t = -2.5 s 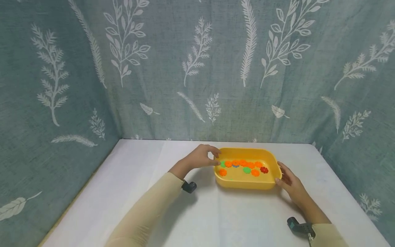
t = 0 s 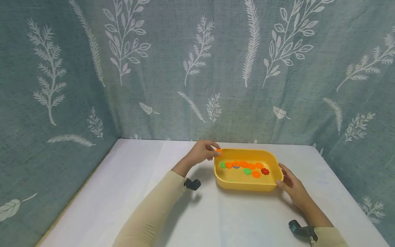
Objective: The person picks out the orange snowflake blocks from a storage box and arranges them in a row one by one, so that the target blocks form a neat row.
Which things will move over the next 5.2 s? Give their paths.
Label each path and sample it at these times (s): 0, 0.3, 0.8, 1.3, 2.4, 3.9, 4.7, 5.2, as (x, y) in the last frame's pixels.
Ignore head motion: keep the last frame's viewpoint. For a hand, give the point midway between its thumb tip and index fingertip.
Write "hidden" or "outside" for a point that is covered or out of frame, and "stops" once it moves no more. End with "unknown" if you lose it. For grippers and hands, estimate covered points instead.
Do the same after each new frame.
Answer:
orange snowflake block: (218, 151) (210, 152) (199, 162) (199, 164) (198, 166) hidden hidden hidden
left hand: (216, 152) (207, 152) (195, 162) (195, 166) (194, 165) (228, 163) (225, 162) (228, 167)

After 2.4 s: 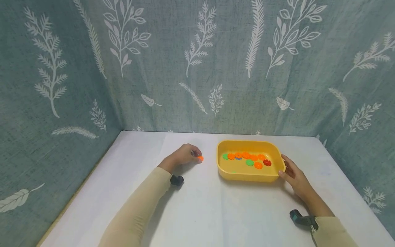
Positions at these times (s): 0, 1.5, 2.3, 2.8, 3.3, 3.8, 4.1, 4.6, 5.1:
orange snowflake block: (231, 156) hidden (231, 157) (235, 158) (238, 151) (235, 148) (229, 147) (214, 147) (197, 151)
left hand: (196, 157) (230, 155) (227, 154) (230, 160) (236, 155) (232, 149) (226, 147) (211, 148) (194, 153)

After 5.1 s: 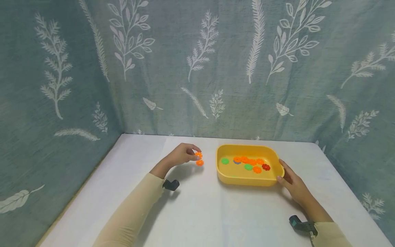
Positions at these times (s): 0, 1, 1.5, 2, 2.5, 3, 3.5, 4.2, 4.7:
orange snowflake block: (198, 154) (189, 161) stops
left hand: (195, 156) (186, 162) (187, 162) (187, 162) (188, 162) (200, 151) (222, 148) (239, 157) (233, 159)

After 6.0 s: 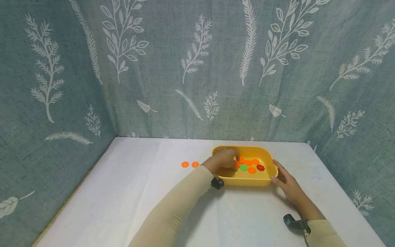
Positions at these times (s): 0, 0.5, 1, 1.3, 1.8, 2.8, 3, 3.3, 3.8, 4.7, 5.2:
orange snowflake block: (238, 163) (241, 161) (240, 156) (236, 153) (224, 153) (196, 161) (190, 161) (185, 160) (177, 163) stops
left hand: (232, 165) (234, 161) (233, 155) (229, 152) (218, 151) (190, 159) (184, 159) (178, 159) (172, 161) stops

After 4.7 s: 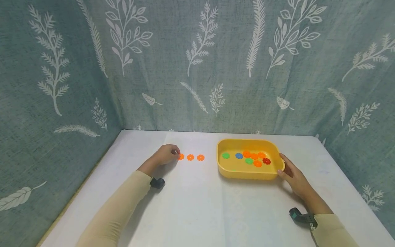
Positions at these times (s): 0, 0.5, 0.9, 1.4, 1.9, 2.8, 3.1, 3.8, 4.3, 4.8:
left hand: (175, 155) (176, 155) (176, 156) (189, 146) (211, 139) (237, 143) (238, 143) (245, 147) (243, 152) (240, 157)

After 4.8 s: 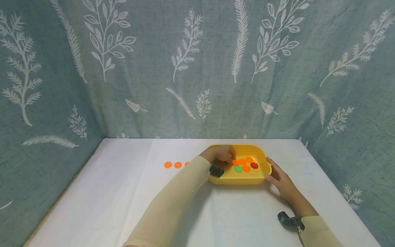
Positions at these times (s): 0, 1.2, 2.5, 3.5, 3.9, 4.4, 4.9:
orange snowflake block: (235, 162) (235, 161) (218, 154) (195, 159) (185, 160) (174, 161) (162, 162)
left hand: (228, 162) (228, 160) (212, 153) (189, 159) (179, 160) (168, 159) (156, 160)

